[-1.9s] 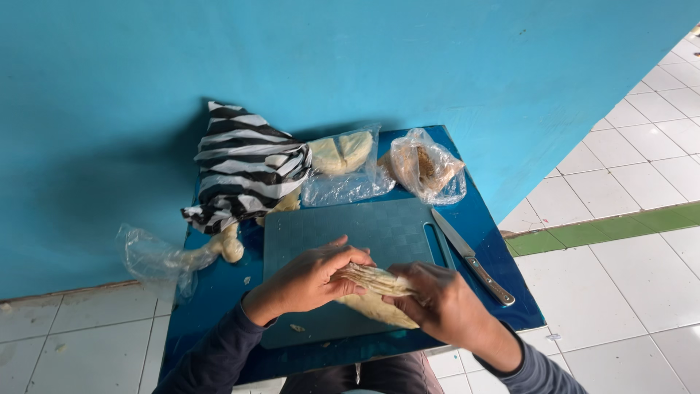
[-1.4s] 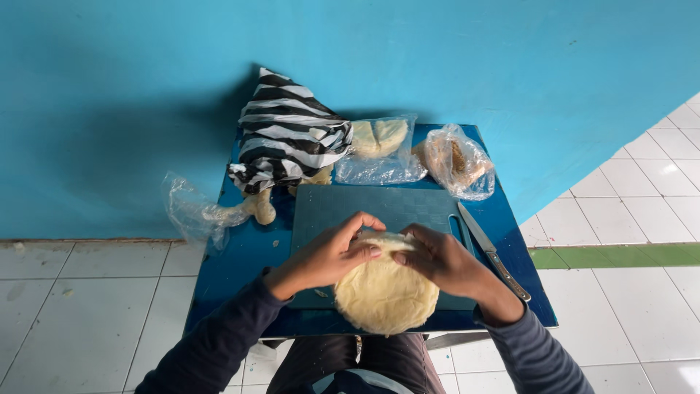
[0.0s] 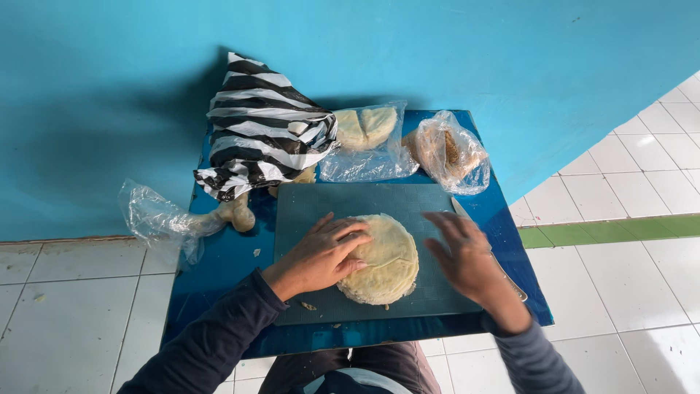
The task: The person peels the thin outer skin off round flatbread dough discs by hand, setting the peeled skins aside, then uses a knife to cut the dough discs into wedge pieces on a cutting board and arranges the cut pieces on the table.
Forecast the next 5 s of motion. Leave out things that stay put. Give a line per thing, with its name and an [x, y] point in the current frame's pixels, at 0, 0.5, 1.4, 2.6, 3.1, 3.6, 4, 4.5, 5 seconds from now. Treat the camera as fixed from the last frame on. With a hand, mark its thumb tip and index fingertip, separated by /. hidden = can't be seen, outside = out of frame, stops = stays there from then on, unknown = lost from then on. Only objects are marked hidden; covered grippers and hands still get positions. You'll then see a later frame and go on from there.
kitchen knife with wooden handle: [472, 230] [483, 243] [395, 271] [383, 264] [378, 252] [386, 256] [379, 257] [371, 245] [368, 243]
left hand: [364, 267]/[370, 239] [361, 284]/[369, 228] [351, 261]/[342, 194] [346, 235]/[348, 195] [351, 250]/[364, 208] [342, 269]/[367, 221] [342, 271]/[365, 222] [342, 268]/[364, 220] [344, 266]/[366, 220]
right hand: [431, 244]/[430, 216] [487, 257]/[485, 243] [396, 285]/[401, 256] [400, 298]/[388, 257] [398, 291]/[384, 242] [386, 264]/[393, 253] [376, 269]/[388, 264] [370, 262]/[384, 256] [381, 262]/[383, 250]

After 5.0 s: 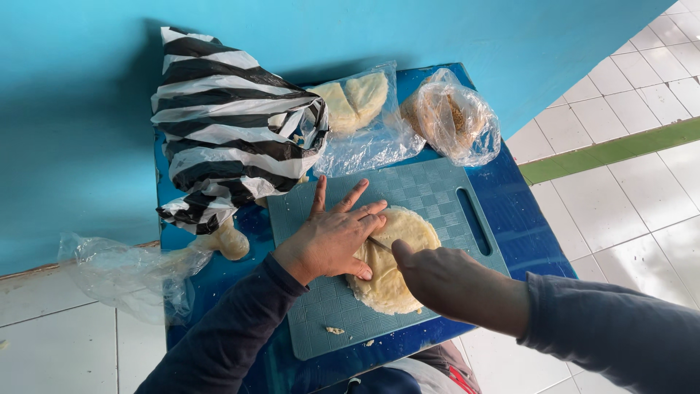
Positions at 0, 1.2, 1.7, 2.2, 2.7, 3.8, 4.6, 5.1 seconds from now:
kitchen knife with wooden handle: [393, 251] [425, 270] [422, 266] [422, 270] [431, 280] [441, 290] [450, 295] [458, 304]
left hand: [367, 280]/[381, 221] [375, 279]/[382, 219] [375, 275]/[381, 221] [377, 273]/[382, 219] [378, 274]/[385, 219] [380, 275]/[386, 218] stops
right hand: [413, 272]/[411, 256] [445, 289]/[444, 273] [449, 289]/[441, 270] [446, 292]/[444, 277] [455, 307]/[449, 278] [463, 311]/[460, 294] [471, 313]/[469, 302] [472, 316]/[473, 312]

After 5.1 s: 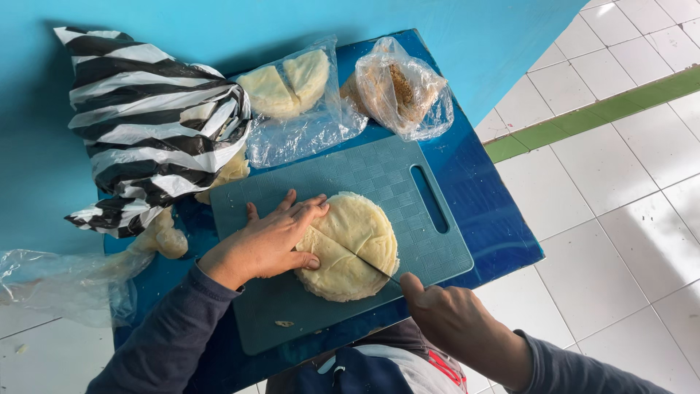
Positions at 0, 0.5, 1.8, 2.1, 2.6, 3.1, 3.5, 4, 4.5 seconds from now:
kitchen knife with wooden handle: [404, 286] [415, 297] [341, 253] [324, 242] [374, 273] [435, 314] [364, 261] [329, 240] [418, 304]
left hand: [321, 263]/[326, 204] [320, 270]/[325, 208] [316, 277]/[323, 209] stops
right hand: [417, 297]/[418, 293] [432, 308]/[429, 296] [377, 285]/[338, 237] [361, 270]/[324, 229] [409, 299]/[367, 259] [494, 349]/[443, 301] [396, 289]/[359, 239] [364, 271]/[326, 231] [468, 335]/[417, 288]

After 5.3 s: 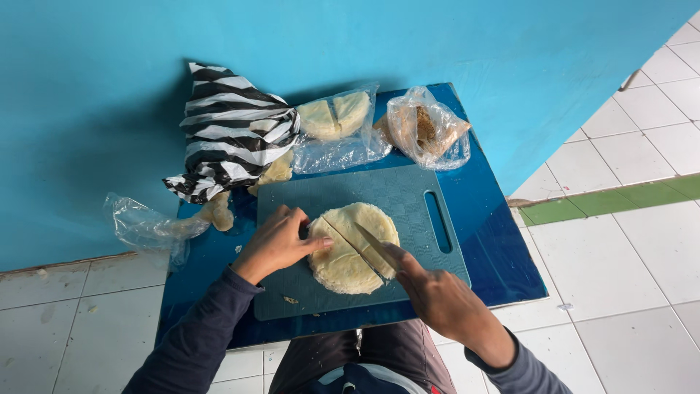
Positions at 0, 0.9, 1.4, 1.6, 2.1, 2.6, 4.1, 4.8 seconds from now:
round stack of pale dough sheets: [353, 248] [348, 251] [315, 265] [317, 265] [316, 265] [307, 276] stops
cut wedge of layered dough: hidden hidden [368, 230] [367, 225] [362, 227] [361, 232] [372, 239] [426, 177]
kitchen knife with wooden handle: [400, 269] [394, 264] [398, 261] [380, 259] [353, 250] [424, 274] [459, 304] [468, 309]
left hand: [329, 245]/[301, 226] [334, 246]/[318, 226] [315, 249]/[311, 223] [315, 250]/[312, 233] [311, 250]/[307, 234] [308, 236]/[294, 212] [357, 240]/[364, 207] [417, 179]/[409, 148]
right hand: [398, 277]/[392, 240] [394, 272]/[386, 235] [399, 271]/[386, 232] [391, 273]/[377, 235] [371, 279]/[352, 233] [426, 286]/[421, 248] [456, 305]/[460, 271] [466, 309]/[469, 277]

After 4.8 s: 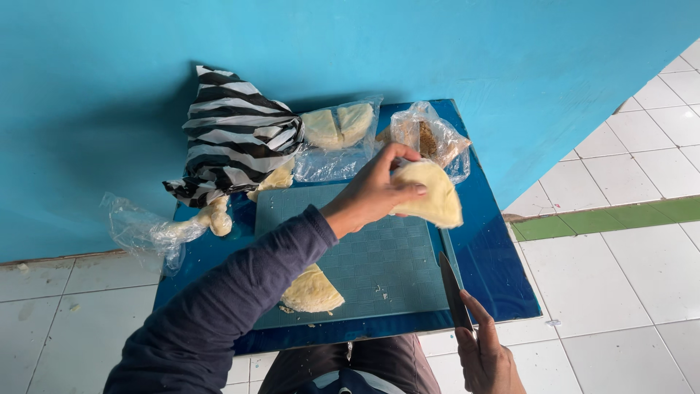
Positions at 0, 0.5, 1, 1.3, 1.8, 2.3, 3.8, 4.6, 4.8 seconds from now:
cut wedge of layered dough: [428, 193] [383, 223] [397, 224] stops
kitchen knife with wooden handle: [464, 325] [447, 307] [392, 255] [386, 254] [386, 244] [386, 236] [386, 230] [410, 278] [415, 286]
left hand: [420, 194]/[413, 163] [366, 226]/[356, 203] [359, 229]/[348, 206] [355, 235]/[355, 194] [348, 237]/[391, 205] [350, 239]/[391, 207] [352, 241]/[392, 209] [354, 239]/[393, 208] [355, 238]/[395, 201]
right hand: [462, 326]/[466, 293] [444, 311]/[452, 275] [385, 264]/[397, 244] [380, 265]/[392, 245] [380, 255]/[393, 252] [386, 254]/[394, 245] [392, 252]/[396, 246] [414, 295]/[421, 289] [421, 307]/[428, 297]

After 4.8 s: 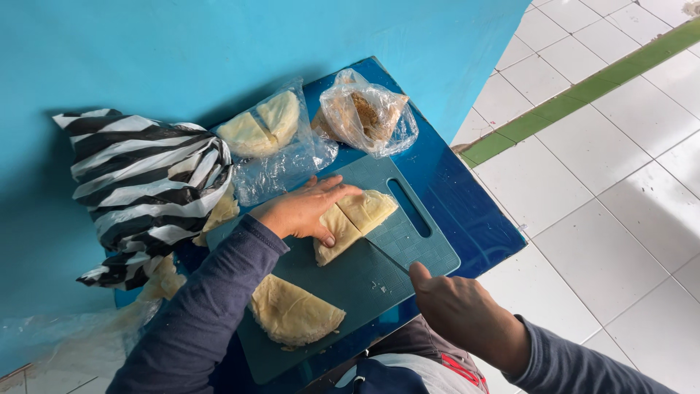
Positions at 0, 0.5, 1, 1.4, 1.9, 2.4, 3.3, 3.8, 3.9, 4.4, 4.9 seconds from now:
cut wedge of layered dough: [369, 210] [369, 210] [369, 210] [369, 210] [369, 210] [369, 210] [369, 210] [369, 210] [369, 210] [364, 217] [371, 228]
cut wedge of layered dough: [335, 236] [336, 235] [339, 234] [322, 233] [321, 238] [348, 244] [381, 217] [373, 220] [373, 220] [358, 224] [361, 242]
kitchen knife with wooden handle: [411, 274] [420, 257] [407, 246] [408, 245] [392, 241] [451, 196] stops
left hand: [331, 245]/[358, 190] [338, 226]/[314, 199] [342, 223]/[322, 213] [331, 228]/[318, 201] [326, 232]/[320, 209] [350, 243]/[353, 201] [380, 220]/[399, 196] [373, 198]/[357, 185] [342, 186]/[329, 179] [265, 194]/[243, 188] [257, 165]/[225, 163]
right hand: [425, 292]/[427, 278] [420, 273]/[429, 267] [409, 257]/[419, 257] [411, 258]/[420, 256] [396, 258]/[404, 249] [446, 206]/[453, 192] [445, 206]/[452, 192] [388, 212]/[390, 182] [368, 210]/[368, 180] [357, 230]/[360, 199] [356, 246]/[359, 208]

